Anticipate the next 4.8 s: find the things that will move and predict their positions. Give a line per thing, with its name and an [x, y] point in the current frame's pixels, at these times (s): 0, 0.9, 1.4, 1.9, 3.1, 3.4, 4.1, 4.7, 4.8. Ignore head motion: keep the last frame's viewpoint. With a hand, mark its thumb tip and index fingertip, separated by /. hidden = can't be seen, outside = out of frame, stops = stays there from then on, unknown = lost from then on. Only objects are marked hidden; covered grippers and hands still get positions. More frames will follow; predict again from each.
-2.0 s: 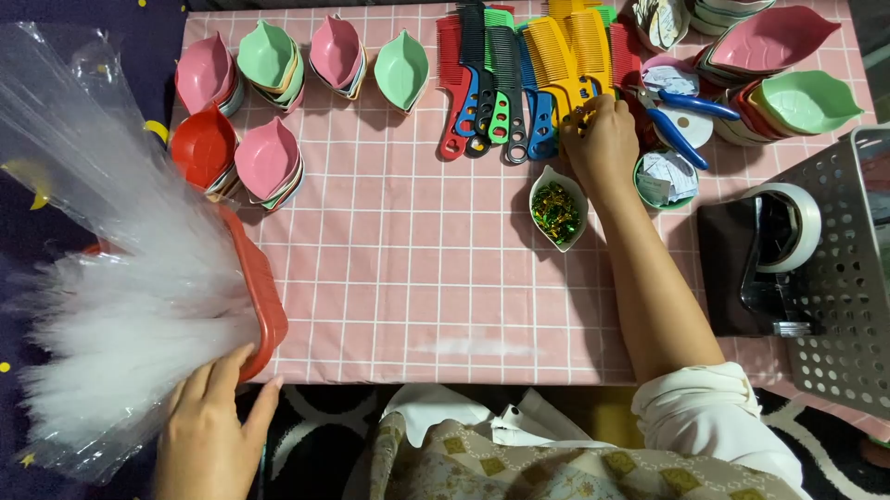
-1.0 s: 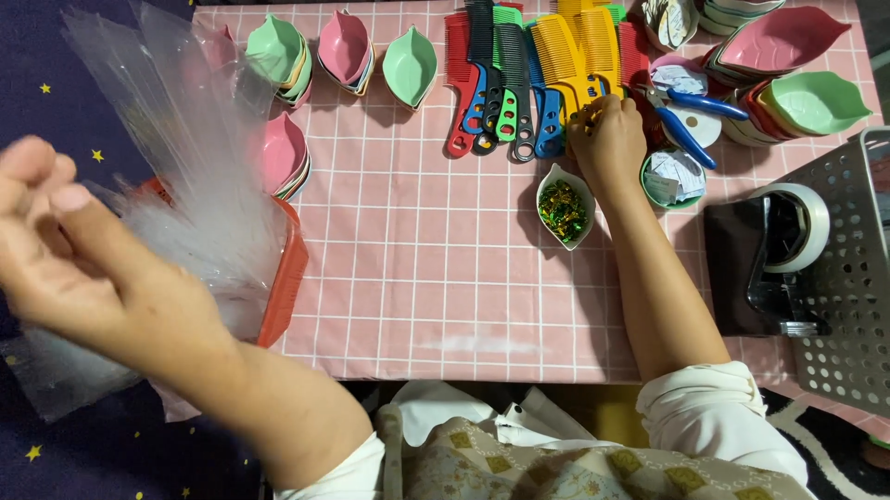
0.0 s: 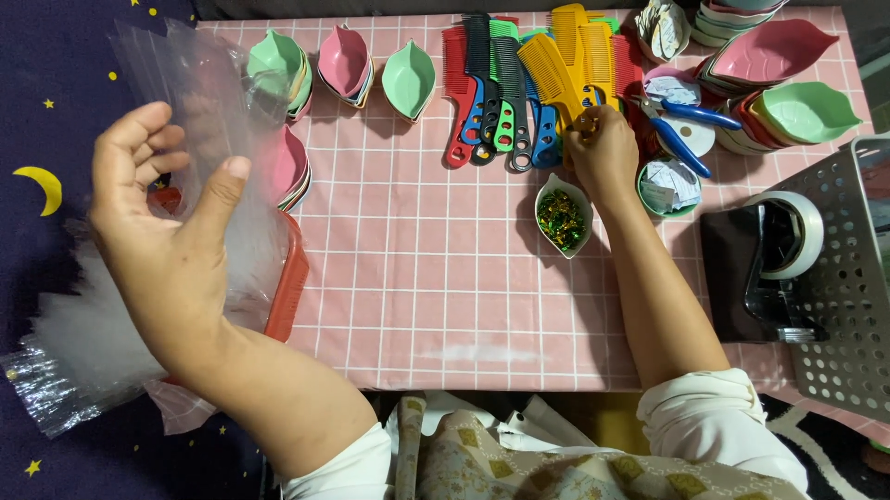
yellow comb: [562, 92] [642, 39] [580, 68] [533, 126] [521, 174] [522, 172] [531, 175] [529, 180] [522, 178]
clear plastic sleeve: hidden [516, 127] [478, 60] [482, 113] [421, 142] [429, 147] [438, 154] [442, 159] [447, 161]
left hand: [240, 158]/[163, 112] [395, 15]/[380, 11] [522, 139]/[509, 115] [447, 137]/[447, 139] [402, 139]/[412, 132] [415, 140]/[421, 133] [442, 146]/[443, 144] [462, 157]/[460, 149] [470, 162]/[467, 155]
right hand: [576, 134]/[587, 115] [591, 89]/[563, 88] [518, 150]/[524, 135] [553, 180]/[552, 160] [554, 202]/[549, 174] [557, 202]/[552, 174] [561, 200]/[554, 172] [559, 207]/[552, 178] [553, 206]/[548, 178]

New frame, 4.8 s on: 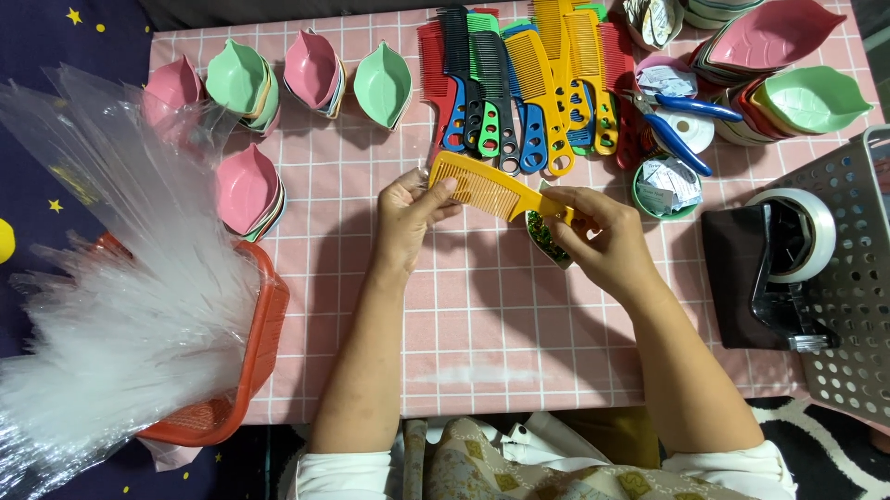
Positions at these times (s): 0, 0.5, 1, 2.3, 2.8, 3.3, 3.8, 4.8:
yellow comb: [510, 193] [485, 178] [475, 181] [458, 180] [479, 190] [474, 190] [460, 191] [462, 190]
clear plastic sleeve: [428, 178] [453, 177] [471, 184] [475, 188] [496, 198] [494, 197] stops
small white paper label: hidden hidden hidden [571, 194] [546, 204] [541, 201] [529, 194] [540, 188]
left hand: [453, 179]/[450, 169] [444, 177]/[441, 174] [452, 176]/[455, 181] [464, 180]/[470, 182] [484, 187]/[488, 189] [483, 186]/[486, 181] [479, 182]/[487, 180] [473, 186]/[482, 176]
right hand: [545, 223]/[538, 192] [579, 203]/[573, 193] [568, 201]/[563, 191] [589, 197]/[597, 186] [562, 204]/[575, 187] [570, 202]/[580, 191] [547, 208]/[558, 195] [565, 193]/[566, 185]

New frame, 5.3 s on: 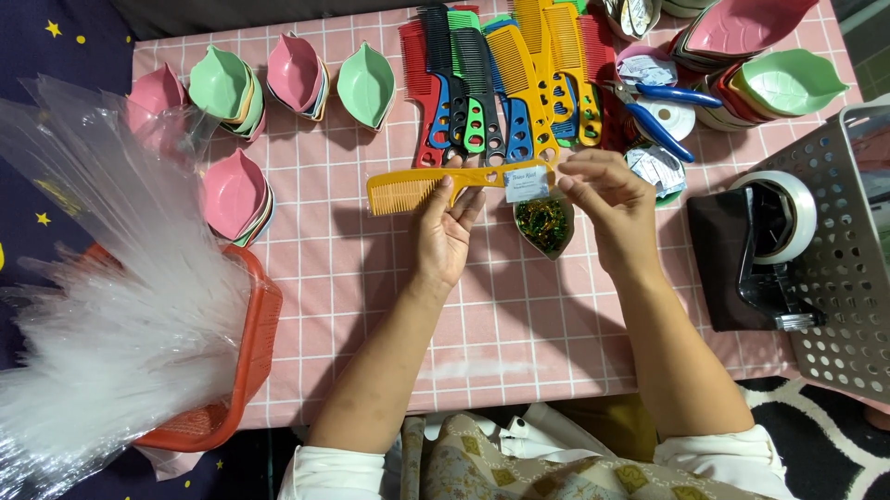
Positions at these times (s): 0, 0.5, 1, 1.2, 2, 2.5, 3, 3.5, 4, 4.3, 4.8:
yellow comb: [462, 182] [461, 179] [486, 223] [504, 248] [494, 196] [504, 176] [522, 194] [499, 198] [496, 178] hidden hidden
clear plastic sleeve: [484, 182] [487, 177] [511, 208] [514, 226] [501, 163] [515, 151] [529, 172] [509, 167] [506, 160] [512, 157] [511, 139]
small white paper label: [526, 183] [528, 176] [546, 190] [531, 200] [512, 159] [522, 161] [533, 177] [513, 166] hidden hidden hidden
left hand: [449, 177]/[456, 161] [447, 174]/[456, 164] [536, 282]/[556, 274] [506, 182]/[486, 132] [494, 122]/[491, 124] [507, 123]/[508, 100] [519, 138]/[526, 132] [496, 130]/[494, 131] [496, 114]/[494, 129] [502, 116]/[502, 114] [520, 134]/[513, 121]
right hand: [554, 178]/[556, 163] [587, 170]/[610, 143] [580, 162]/[582, 158] [544, 155]/[547, 148] [505, 123]/[514, 108] [522, 116]/[522, 79] [542, 113]/[531, 103] [517, 129]/[522, 111] [508, 137]/[513, 129] [522, 124]/[525, 123] [543, 112]/[535, 109]

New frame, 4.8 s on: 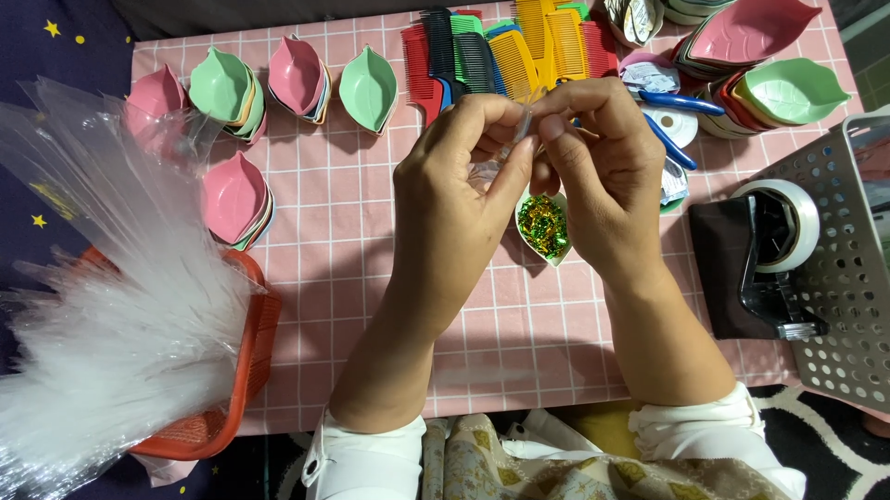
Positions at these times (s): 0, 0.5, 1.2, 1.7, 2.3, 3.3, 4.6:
clear plastic sleeve: [517, 146] [517, 147] [507, 141] [525, 157] [503, 157] [513, 155] [503, 182]
left hand: [527, 141]/[520, 128] [513, 140]/[512, 139] [512, 118]/[508, 133] [510, 136]/[527, 117] [519, 152]/[531, 125] [516, 145]/[517, 135] [496, 134]/[494, 135]
right hand: [551, 119]/[542, 117] [545, 117]/[545, 102] [517, 143]/[522, 138] [533, 128]/[530, 119] [541, 136]/[544, 133] [539, 126]/[541, 127] [563, 227]/[547, 212]

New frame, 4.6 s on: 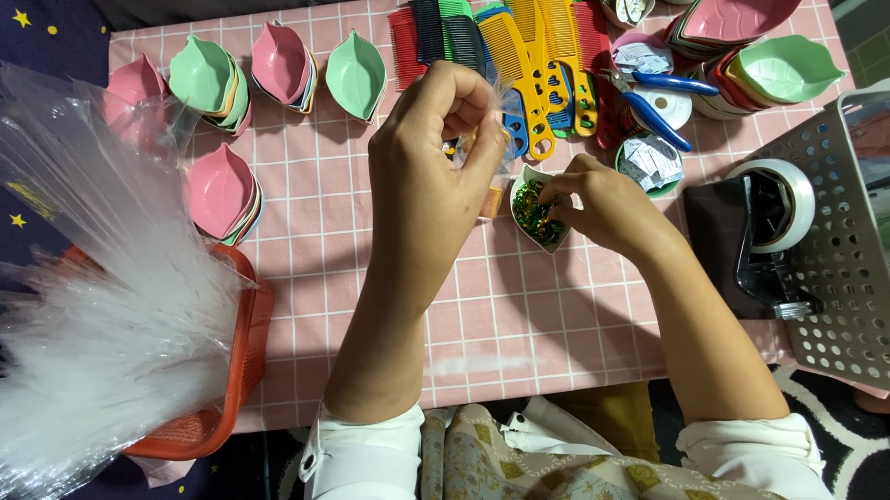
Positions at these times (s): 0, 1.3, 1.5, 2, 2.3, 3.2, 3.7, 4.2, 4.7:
yellow comb: [489, 194] [499, 207] [482, 214] [482, 206] [494, 203] [498, 192] [514, 199] [508, 204] [530, 187]
clear plastic sleeve: [496, 164] [499, 185] [484, 193] [484, 185] [491, 181] [499, 169] [511, 172] [511, 177] [536, 163]
small white paper label: hidden [499, 190] [494, 187] [484, 182] [491, 179] [499, 167] [509, 166] [515, 167] [539, 160]
gold twist tie: hidden [532, 174] [488, 176] [493, 141] [492, 135] [503, 114] [505, 108] [513, 116] [540, 110]
left hand: [488, 115]/[486, 114] [485, 123]/[484, 136] [492, 129]/[483, 143] [485, 119]/[484, 128] [477, 109]/[479, 119] [486, 91]/[493, 101] [493, 89]/[495, 102] [512, 92]/[523, 97] [532, 120]/[535, 68]
right hand: [558, 213]/[541, 198] [547, 179]/[547, 172] [491, 179]/[491, 174] [500, 142]/[509, 153] [508, 124]/[510, 133] [518, 104]/[520, 107] [518, 104]/[517, 103] [518, 121]/[512, 98] [546, 114]/[551, 101]

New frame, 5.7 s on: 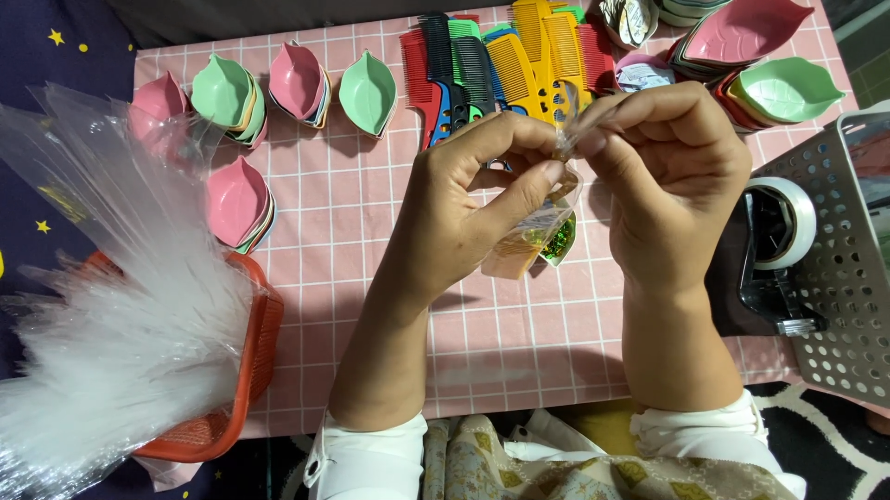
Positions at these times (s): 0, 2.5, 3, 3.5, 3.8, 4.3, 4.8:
yellow comb: [526, 233] outside stops
clear plastic sleeve: [537, 218] outside stops
small white paper label: [545, 218] outside outside outside outside hidden hidden
left hand: [557, 170]/[562, 155] [326, 129]/[323, 83] [311, 133]/[312, 91] [298, 143]/[300, 99] [294, 145]/[296, 100] [277, 148]/[288, 103] [312, 168]/[332, 143]
right hand: [587, 133]/[614, 126] outside unknown

